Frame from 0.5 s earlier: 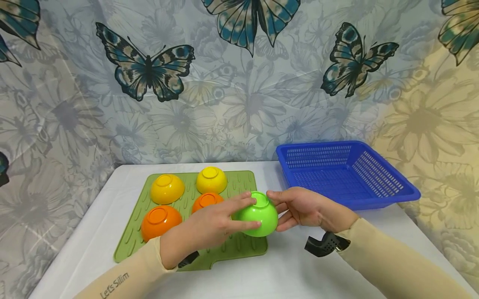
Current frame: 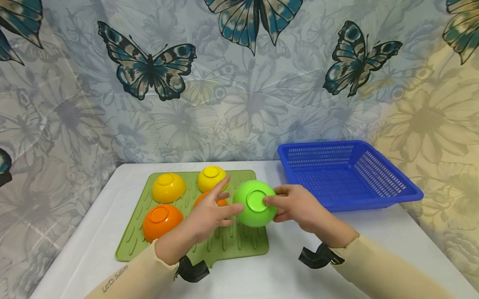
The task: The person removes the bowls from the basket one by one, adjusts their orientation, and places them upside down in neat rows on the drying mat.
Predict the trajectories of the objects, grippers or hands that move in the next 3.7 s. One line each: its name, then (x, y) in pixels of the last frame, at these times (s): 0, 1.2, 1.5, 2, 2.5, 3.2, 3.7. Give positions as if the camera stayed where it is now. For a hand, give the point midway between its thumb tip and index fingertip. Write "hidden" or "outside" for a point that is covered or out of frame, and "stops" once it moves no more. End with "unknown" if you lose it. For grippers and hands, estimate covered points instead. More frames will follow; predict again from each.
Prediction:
green plastic bowl: (255, 203) (247, 219) (247, 226) (246, 231) stops
left hand: (244, 190) (244, 212) (244, 220) (243, 226) stops
right hand: (271, 199) (263, 214) (262, 220) (261, 226) (261, 227) (261, 227) (267, 222)

